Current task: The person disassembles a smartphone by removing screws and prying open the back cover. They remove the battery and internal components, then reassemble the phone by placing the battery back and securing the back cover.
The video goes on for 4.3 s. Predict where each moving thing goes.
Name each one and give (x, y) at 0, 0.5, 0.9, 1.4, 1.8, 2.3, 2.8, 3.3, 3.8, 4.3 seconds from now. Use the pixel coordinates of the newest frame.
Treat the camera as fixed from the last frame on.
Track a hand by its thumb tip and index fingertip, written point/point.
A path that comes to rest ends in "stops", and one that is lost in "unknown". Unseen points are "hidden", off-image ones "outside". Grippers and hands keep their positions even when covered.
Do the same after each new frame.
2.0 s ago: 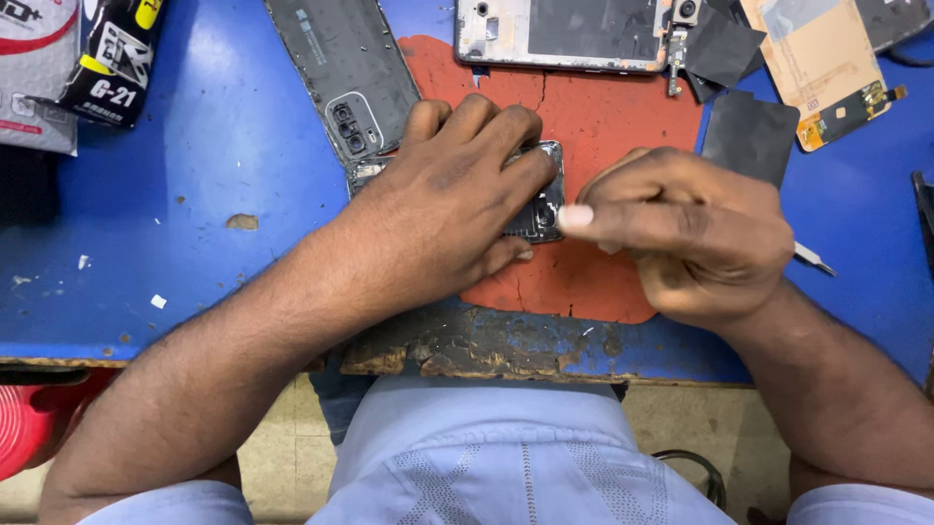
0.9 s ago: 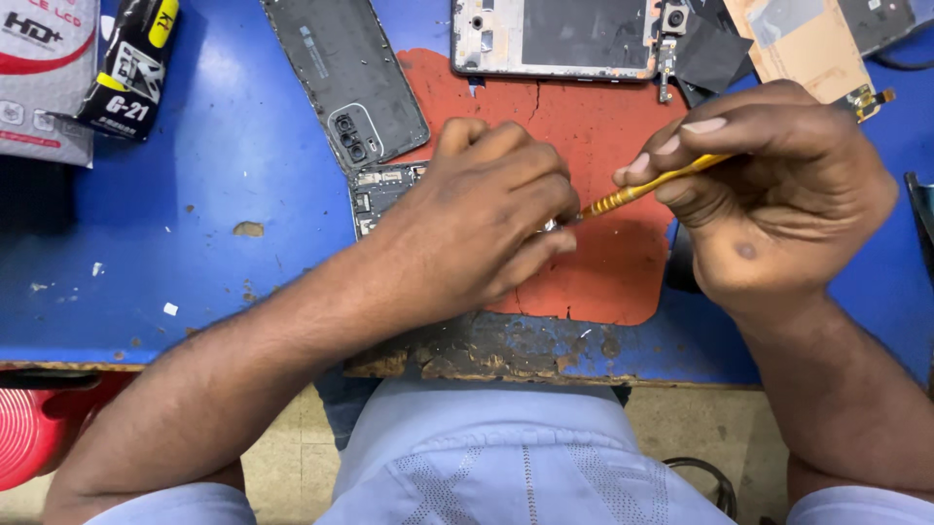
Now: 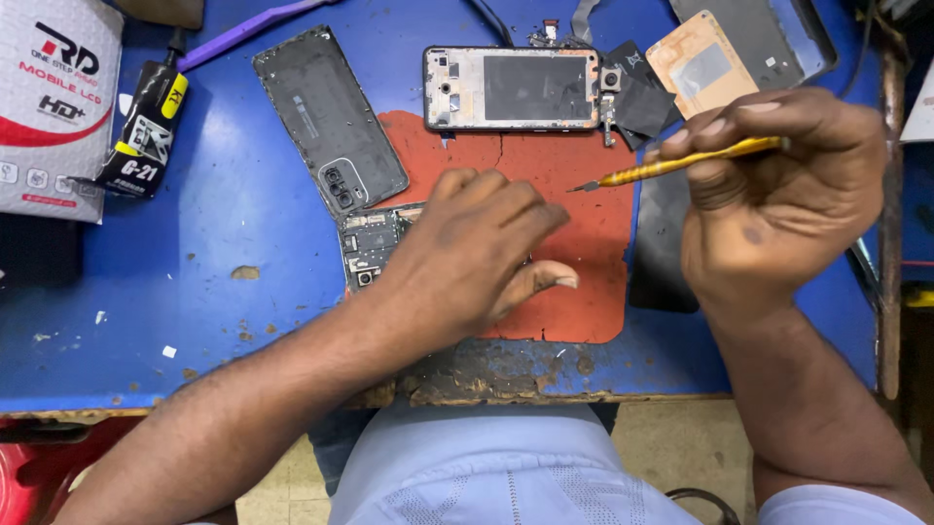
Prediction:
gold precision screwdriver: (679, 163) (545, 244) (534, 249) (548, 234) (560, 221) (576, 205) (526, 224) (581, 174) (553, 229) (536, 224)
opened smartphone with exposed battery: (382, 242) (482, 240) stops
left hand: (566, 285)/(557, 222) (485, 289)/(494, 191) (485, 288)/(490, 191) (483, 291)/(492, 191) (485, 292)/(491, 189) (482, 291)/(488, 188) (483, 289)/(490, 183) stops
right hand: (689, 159)/(756, 129) (559, 227)/(565, 217) (551, 233)/(549, 223) (543, 258)/(525, 234) (572, 238)/(528, 229) (570, 196)/(574, 164) (558, 211)/(562, 187) (589, 167)/(611, 135) (519, 274)/(521, 244) (527, 250)/(522, 239)

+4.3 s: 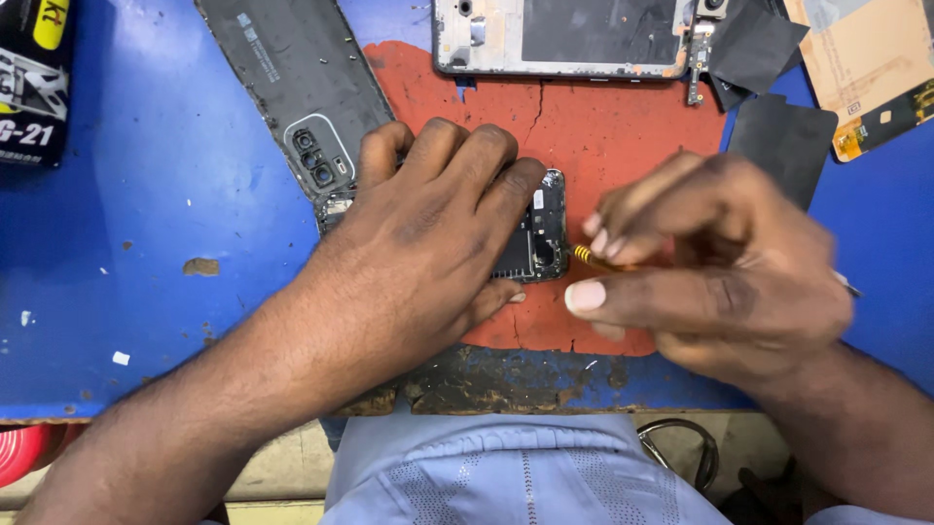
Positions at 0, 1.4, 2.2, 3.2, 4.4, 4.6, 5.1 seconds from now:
gold precision screwdriver: (606, 262) (667, 212) (627, 221) (577, 249) hidden hidden hidden
right hand: (585, 289)/(588, 294) (664, 190)/(701, 133) (652, 189)/(683, 180) (622, 246)/(590, 275) (630, 248)/(601, 247) (614, 233)/(593, 262) (617, 250)/(593, 268)

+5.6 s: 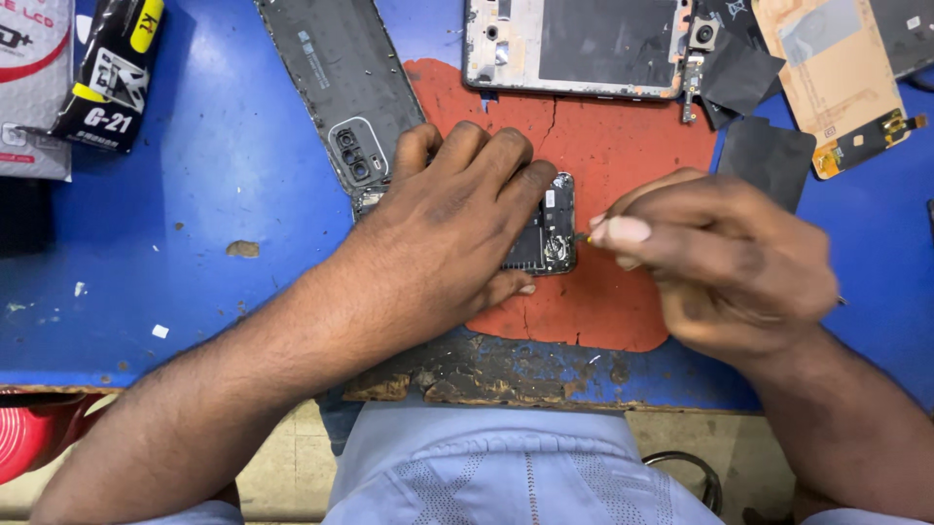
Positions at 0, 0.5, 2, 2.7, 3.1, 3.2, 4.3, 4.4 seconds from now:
gold precision screwdriver: (584, 238) (654, 224) (624, 173) (635, 193) stops
silver tweezers: (840, 280) (840, 280) (840, 280) (840, 280) (895, 246) (925, 326) (658, 363) (620, 369)
opened smartphone with exposed battery: (527, 241) (537, 245) (529, 230) (542, 224) (533, 234) (534, 233) (545, 235) (552, 235)
left hand: (517, 296)/(542, 176) (554, 239)/(547, 212) (530, 274)/(546, 175) (533, 279)/(566, 156) (530, 282)/(553, 163) (532, 280)/(549, 157) (522, 291)/(534, 175) (540, 275)/(545, 166)
right hand: (653, 229)/(625, 218) (690, 211)/(753, 187) (605, 215)/(611, 143) (840, 250)/(861, 202) (878, 304)/(894, 283) (865, 310)/(886, 297) (589, 291)/(591, 282) (578, 295)/(580, 289)

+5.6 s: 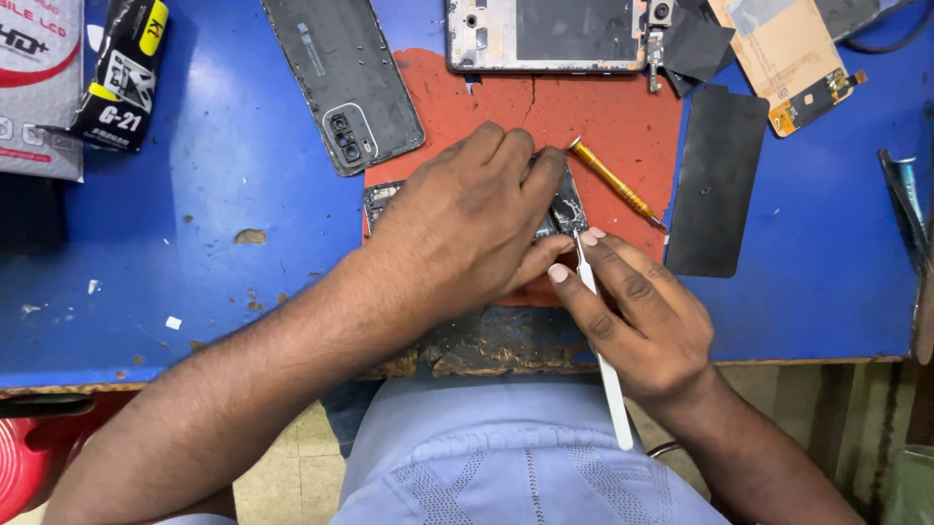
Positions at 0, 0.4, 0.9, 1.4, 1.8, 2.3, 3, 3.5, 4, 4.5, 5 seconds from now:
silver tweezers: (603, 346) (627, 340) (721, 200) (721, 192) (717, 211) (719, 222) (722, 218) (733, 246) (727, 213) (720, 219) (707, 200)
opened smartphone with exposed battery: (547, 219) (549, 213) (559, 209) (565, 211) (559, 218) (559, 216) (557, 219) (554, 222) (555, 232) (556, 228) (563, 233)
black and silver speaker module: (566, 204) (565, 201) (571, 205) (580, 201) (579, 208) (579, 204) (584, 205) (584, 209) (586, 216) stops
left hand: (564, 248)/(543, 158) (562, 238)/(553, 152) (557, 236)/(559, 155) (570, 246)/(571, 139) (600, 265)/(595, 117) (597, 262)/(597, 119) (600, 267)/(600, 122) (594, 270)/(599, 125) (592, 275)/(605, 135) (597, 275)/(600, 132) (590, 274)/(608, 134)
right hand: (581, 274)/(559, 262) (577, 270)/(573, 261) (626, 199)/(643, 176) (630, 192)/(650, 178) (632, 208)/(657, 194) (631, 210)/(657, 200) (637, 208)/(664, 195) (630, 214)/(658, 207) (639, 200)/(661, 198) (632, 203)/(643, 189) (651, 197)/(656, 183)

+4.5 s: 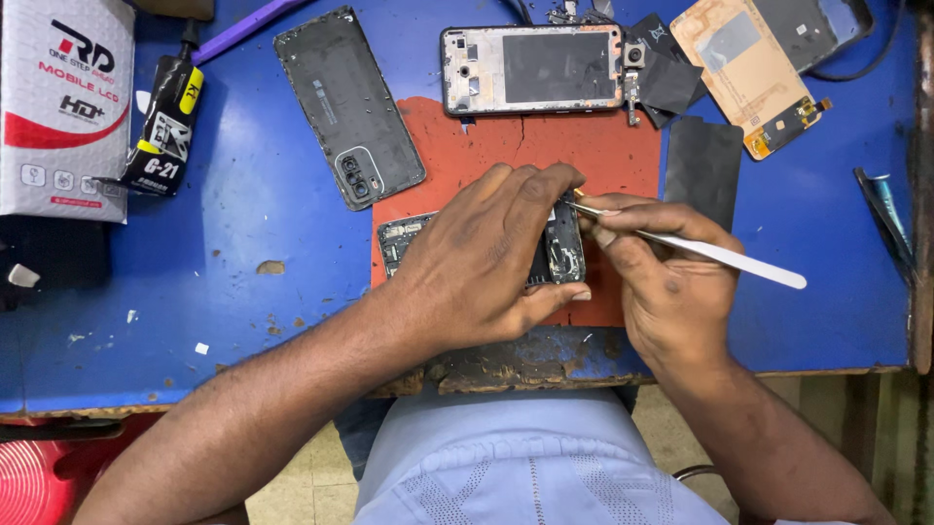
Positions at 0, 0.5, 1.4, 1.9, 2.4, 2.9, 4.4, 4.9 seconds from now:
silver tweezers: (689, 244) (677, 227) (668, 222) (692, 235) (717, 242) (710, 240) (696, 238) (601, 357)
opened smartphone with exposed battery: (539, 258) (544, 262) (542, 265) (539, 267) (541, 265) (544, 267) (542, 287) (531, 275)
black and silver speaker module: (566, 242) (566, 247) (570, 250) (568, 251) (568, 252) (568, 256) (557, 280) (557, 269)
left hand: (580, 299)/(569, 174) (575, 298)/(575, 175) (578, 305)/(574, 194) (579, 309)/(576, 186) (589, 315)/(576, 197) (589, 320)/(572, 200) (557, 329)/(588, 211) (551, 318)/(581, 204)
right hand: (610, 234)/(617, 220) (627, 228)/(629, 214) (622, 227)/(630, 212) (617, 234)/(629, 217) (617, 243)/(630, 227) (618, 264)/(628, 254) (651, 252)/(637, 242) (558, 312)/(566, 267)

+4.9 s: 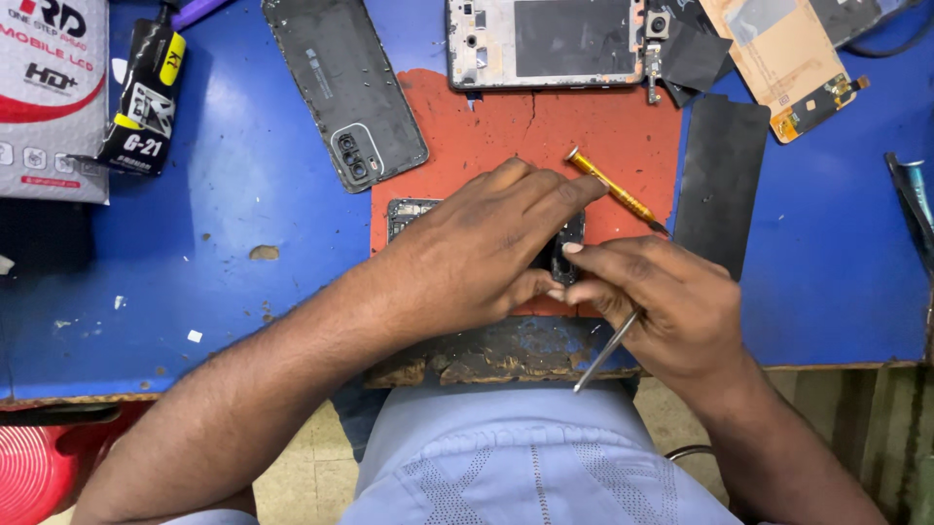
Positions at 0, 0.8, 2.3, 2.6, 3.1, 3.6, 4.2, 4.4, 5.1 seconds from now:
silver tweezers: (613, 343) (614, 253) (592, 181) (714, 129) (679, 132) stops
opened smartphone with exposed battery: (543, 255) (531, 249) stops
black and silver speaker module: (569, 248) (610, 199) (544, 146) (555, 143) stops
left hand: (561, 299)/(599, 178) (539, 285)/(542, 192) (532, 200)/(531, 63) (546, 245)/(528, 181) (490, 295)/(507, 194) (485, 296)/(493, 209) (492, 311)/(494, 214) (491, 313)/(490, 217) (495, 309)/(494, 208)
right hand: (567, 293)/(579, 246) (604, 200)/(603, 186) (570, 137)/(564, 95) (669, 104)/(664, 82) (675, 168)/(701, 137) (613, 220)/(611, 193) (583, 225)/(571, 190) (581, 233)/(568, 199) (591, 199)/(601, 168)

